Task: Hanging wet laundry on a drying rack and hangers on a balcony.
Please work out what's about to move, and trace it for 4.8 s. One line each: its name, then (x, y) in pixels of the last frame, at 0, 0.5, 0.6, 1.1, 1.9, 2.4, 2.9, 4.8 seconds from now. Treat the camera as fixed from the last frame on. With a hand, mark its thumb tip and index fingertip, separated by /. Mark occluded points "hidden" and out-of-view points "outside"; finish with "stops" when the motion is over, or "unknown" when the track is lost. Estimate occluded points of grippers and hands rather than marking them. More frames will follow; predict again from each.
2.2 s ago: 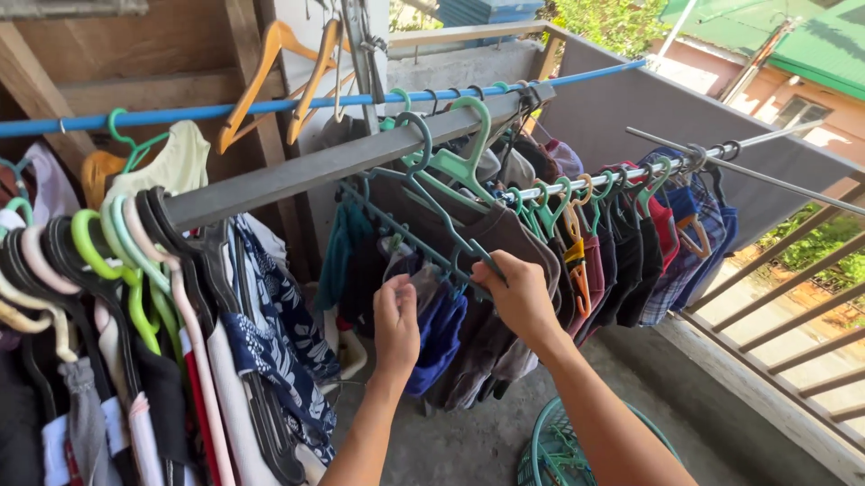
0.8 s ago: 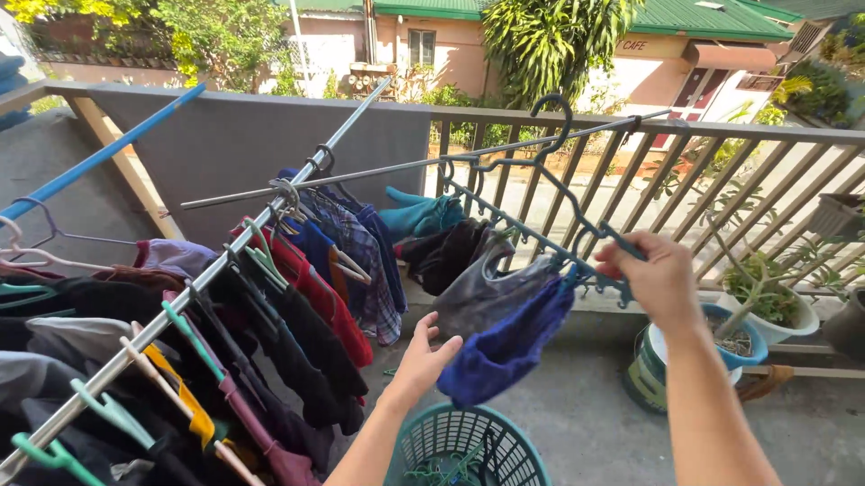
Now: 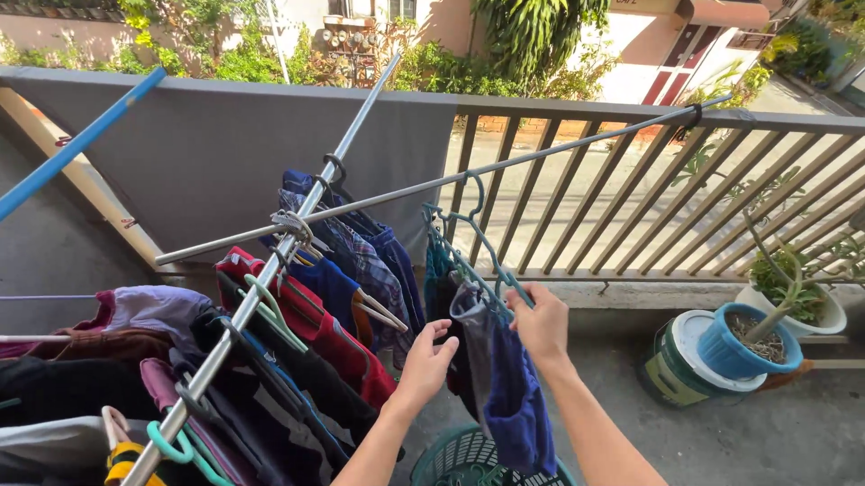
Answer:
teal clip hanger with underwear: (480, 304) (421, 256) (422, 256) (456, 308) (456, 308) (456, 308) hidden hidden
green laundry basket: (480, 462) (480, 462) (480, 462) outside outside outside outside outside
small green clothespin: hidden hidden hidden (401, 384) (401, 384) (401, 384) (371, 451) hidden
left hand: (453, 340)/(446, 321) (452, 345)/(445, 330) (452, 353)/(445, 338) outside/(420, 485) outside (410, 423)/(415, 411) (378, 451)/(370, 445) outside
right hand: (510, 290)/(511, 294) (469, 283)/(469, 280) (482, 285)/(478, 279) outside outside outside outside outside

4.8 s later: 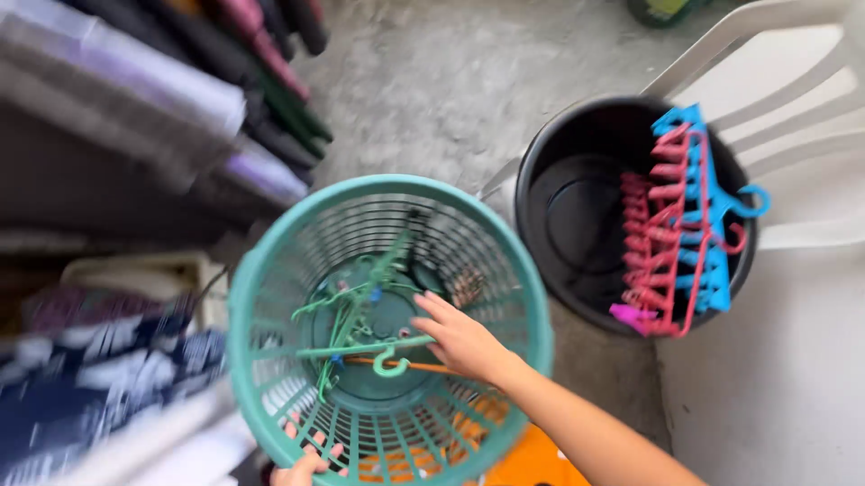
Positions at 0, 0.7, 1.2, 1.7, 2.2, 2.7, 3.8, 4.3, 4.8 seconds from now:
green laundry basket: (389, 331) outside outside (658, 448) (676, 479) (668, 479) (617, 427) stops
green plastic clip hanger: (372, 348) (500, 462) (600, 473) (604, 447) stops
left hand: (318, 472)/(289, 429) outside outside outside/(552, 446) (454, 409)/(433, 420) (468, 426)/(451, 426) outside outside outside
right hand: (431, 338)/(419, 312) (566, 482)/(551, 464) outside outside (622, 416)/(622, 420) (634, 417)/(635, 418) outside outside outside

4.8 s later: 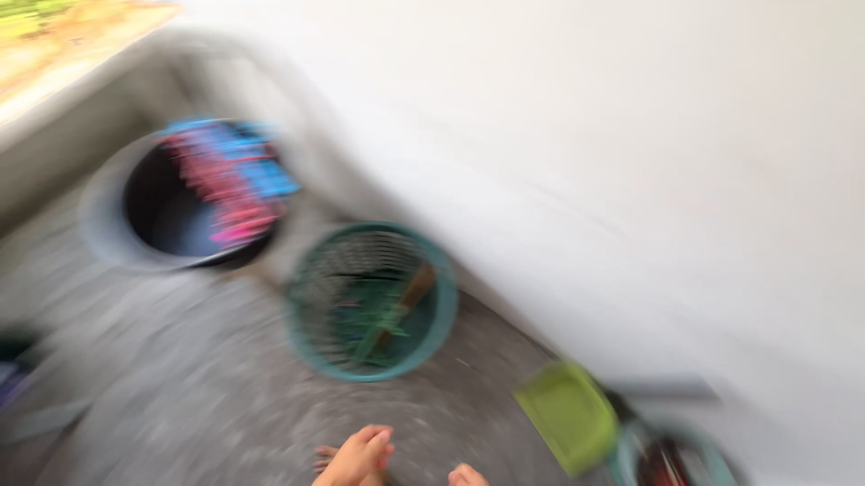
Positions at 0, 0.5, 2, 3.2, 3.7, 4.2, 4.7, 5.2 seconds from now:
left hand: (389, 427)/(395, 426) outside outside outside outside outside outside unknown
right hand: (463, 460)/(453, 460) (135, 383)/(161, 385) outside outside outside outside outside outside

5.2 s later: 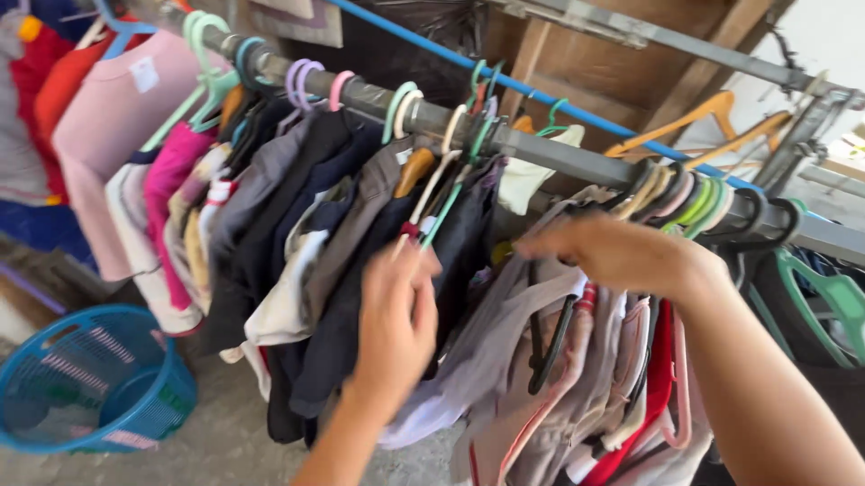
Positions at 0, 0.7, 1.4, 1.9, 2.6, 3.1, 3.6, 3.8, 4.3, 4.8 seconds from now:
black garment on green hanger: (446, 250) (522, 325) (517, 318) (508, 312) (557, 287) hidden hidden hidden hidden (520, 287)
maroon garment on cream hanger: (412, 229) (430, 286) (496, 280) (487, 278) (510, 278) (488, 275) stops
navy garment on wooden hanger: (345, 311) (345, 311) (468, 277) (453, 294) stops
gray-brown garment on cream hanger: (354, 229) (354, 229) (354, 229) (431, 222) (409, 268) (420, 274) (428, 226) stops
navy and white garment on mint hanger: (291, 283) (291, 283) (291, 283) (334, 245) (336, 284) (369, 283) (323, 286) stops
gray and black garments on pastel hangers: (257, 209) (257, 209) (257, 209) (257, 209) (285, 208) (322, 278) stops
red and white garment on purple hanger: (218, 196) (218, 196) (218, 196) (218, 196) (218, 196) (288, 148) (285, 253) (289, 252) (297, 239) (289, 229)
cream patterned garment on black hanger: (192, 223) (192, 223) (192, 223) (192, 223) (192, 223) (192, 223) (240, 233) (281, 271) (271, 259) (263, 249)
magenta garment on mint hanger: (165, 196) (165, 196) (165, 196) (165, 196) (165, 196) (165, 196) (165, 196) (182, 210) (210, 209) (210, 209)
left hand: (436, 290)/(436, 258) (443, 293)/(443, 255) (453, 309)/(450, 259) (414, 272)/(414, 217) (322, 213)/(289, 172) (296, 192)/(296, 186) (201, 203)/(185, 172) (221, 201)/(223, 171) (269, 223)/(236, 191) (370, 288)/(375, 233)
right hand: (586, 266)/(516, 255) (584, 258)/(557, 246) (551, 262)/(527, 248) (539, 253)/(513, 239) (553, 272)/(523, 264) (397, 173)/(373, 157) (285, 162)/(263, 150) (308, 176)/(293, 156) (309, 213)/(289, 196) (371, 323)/(368, 276)

